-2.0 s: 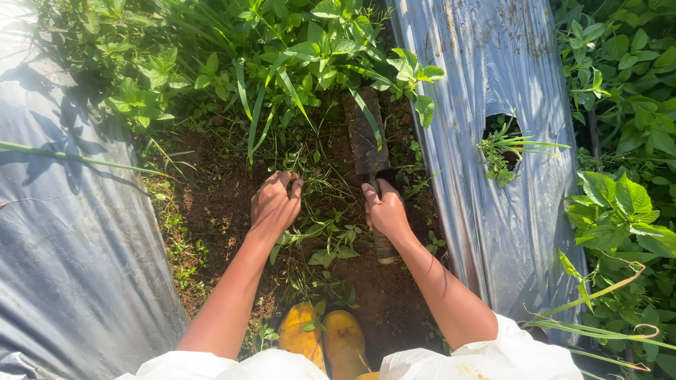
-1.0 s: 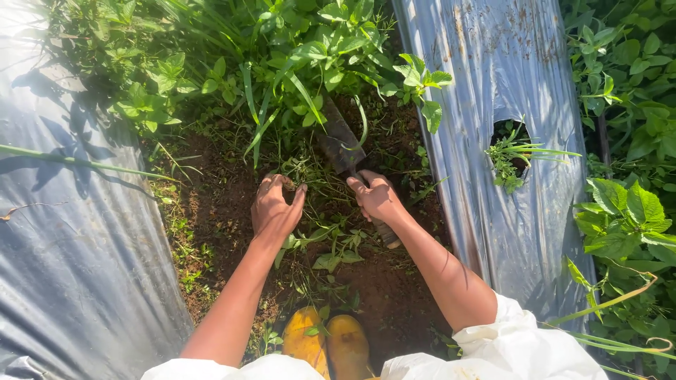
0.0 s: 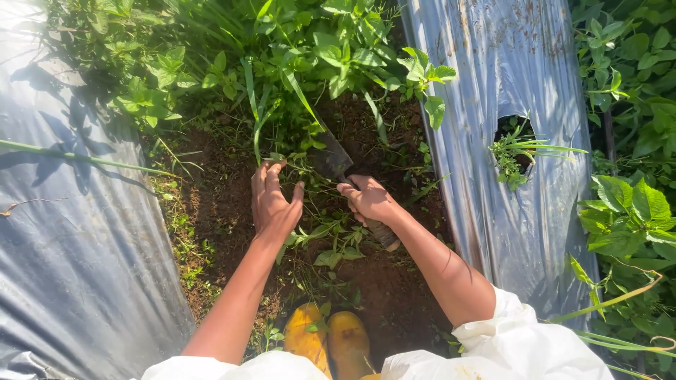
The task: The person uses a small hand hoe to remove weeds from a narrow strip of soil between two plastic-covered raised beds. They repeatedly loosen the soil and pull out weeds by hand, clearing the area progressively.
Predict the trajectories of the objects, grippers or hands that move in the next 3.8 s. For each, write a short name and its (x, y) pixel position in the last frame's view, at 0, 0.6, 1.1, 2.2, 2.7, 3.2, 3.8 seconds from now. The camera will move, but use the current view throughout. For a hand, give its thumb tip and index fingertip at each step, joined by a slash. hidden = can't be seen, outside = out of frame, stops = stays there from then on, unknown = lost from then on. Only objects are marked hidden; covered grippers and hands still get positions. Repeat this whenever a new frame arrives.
small hand hoe with wooden handle: (340, 174) (339, 176) (338, 187) (361, 198) (355, 179) (357, 169) (345, 179)
bunch of loose weeds: (328, 237) (328, 237) (328, 237) (328, 234) (327, 232) (330, 237) (329, 276)
left hand: (300, 185)/(285, 167) (297, 185)/(281, 163) (287, 181)/(286, 172) (310, 196)/(297, 180) (306, 203)/(301, 198) (313, 220)/(306, 208) (331, 287)/(325, 280)
right hand: (345, 187)/(350, 183) (341, 190)/(346, 187) (341, 200)/(341, 204) (366, 213)/(368, 213) (359, 192)/(363, 187) (354, 186)/(360, 181) (348, 195)/(354, 190)

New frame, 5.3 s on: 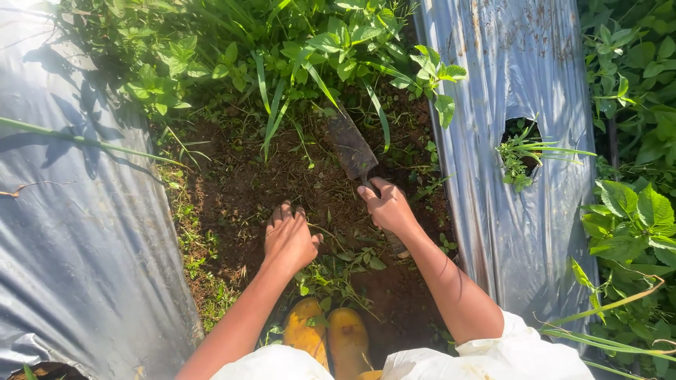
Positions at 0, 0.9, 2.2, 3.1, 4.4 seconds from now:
small hand hoe with wooden handle: (362, 174) (358, 174) (385, 173) (391, 165) (354, 170)
bunch of loose weeds: (333, 269) (328, 288) (325, 309) (321, 298) (282, 271)
left hand: (314, 239)/(298, 219) (340, 298)/(323, 299) (342, 309)/(336, 304) (350, 279)/(349, 272) (311, 151)/(289, 153)
right hand: (363, 188)/(367, 187) (356, 192)/(362, 189) (374, 193)/(388, 180) (380, 181)/(377, 176) (358, 187)/(360, 177)

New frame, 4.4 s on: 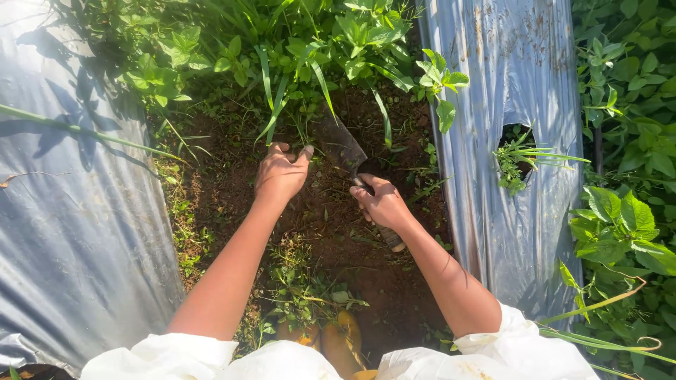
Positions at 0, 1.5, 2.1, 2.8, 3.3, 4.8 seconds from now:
small hand hoe with wooden handle: (354, 171) (340, 154) (343, 152) (331, 156) stops
left hand: (312, 151)/(289, 151) (262, 152)/(268, 165) (256, 151)/(254, 171) (256, 146)/(257, 163) (255, 150)/(256, 164) (251, 150)/(235, 138)
right hand: (357, 187)/(359, 178) (343, 157)/(339, 166) (342, 159)/(341, 170) (334, 163)/(336, 174) (333, 162)/(338, 164) (332, 171)/(336, 173)

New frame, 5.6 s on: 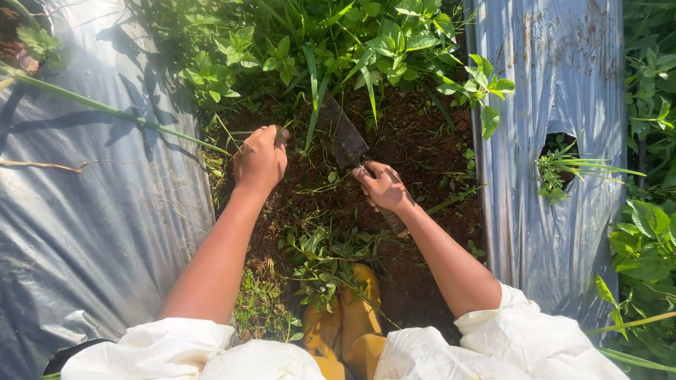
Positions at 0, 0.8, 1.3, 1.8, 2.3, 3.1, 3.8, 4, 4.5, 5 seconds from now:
small hand hoe with wooden handle: (355, 163) (346, 173) (355, 168) (378, 154) (386, 153) (395, 150) (393, 149) (406, 151) (396, 148) (393, 145)
small weed sprig: (281, 137) (266, 137) (268, 127) (267, 131) (265, 136) (260, 136) (227, 140) (225, 147) hidden hidden
left hand: (281, 139)/(280, 141) (272, 135)/(270, 144) (273, 126)/(267, 139) (274, 132)/(268, 143) (270, 138)/(260, 132) (269, 141)/(262, 134) (262, 150)/(242, 135) (265, 156)/(248, 153) (271, 151)/(264, 163) (270, 154)/(266, 161)
right hand: (359, 172)/(359, 171) (354, 186)/(355, 187) (360, 167)/(357, 181) (379, 155)/(372, 170) (387, 152)/(378, 167) (389, 151)/(380, 164) (396, 156)/(391, 162) (407, 153)/(411, 152) (393, 155)/(390, 153) (393, 154)/(390, 154)

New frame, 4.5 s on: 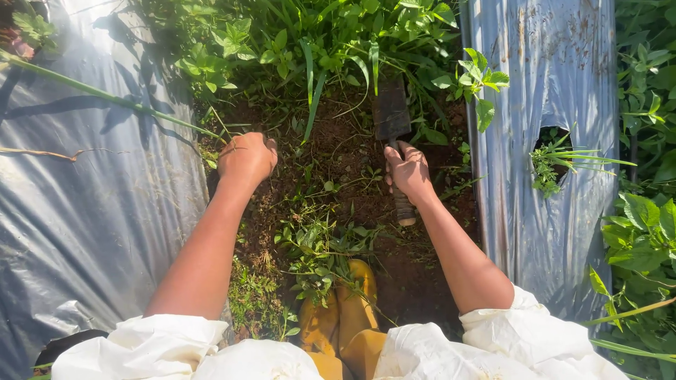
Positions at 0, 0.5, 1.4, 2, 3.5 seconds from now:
small hand hoe with wooden handle: (393, 146) (390, 143) (388, 126) (360, 144) (345, 156)
left hand: (269, 148)/(262, 160) (268, 150)/(264, 158) (268, 170)/(264, 184) (271, 170)/(266, 171) (264, 159)/(251, 164)
right hand: (390, 152)/(387, 151) (391, 152)/(387, 152) (390, 133)/(392, 135) (358, 152)/(355, 154) (349, 163)/(348, 167)

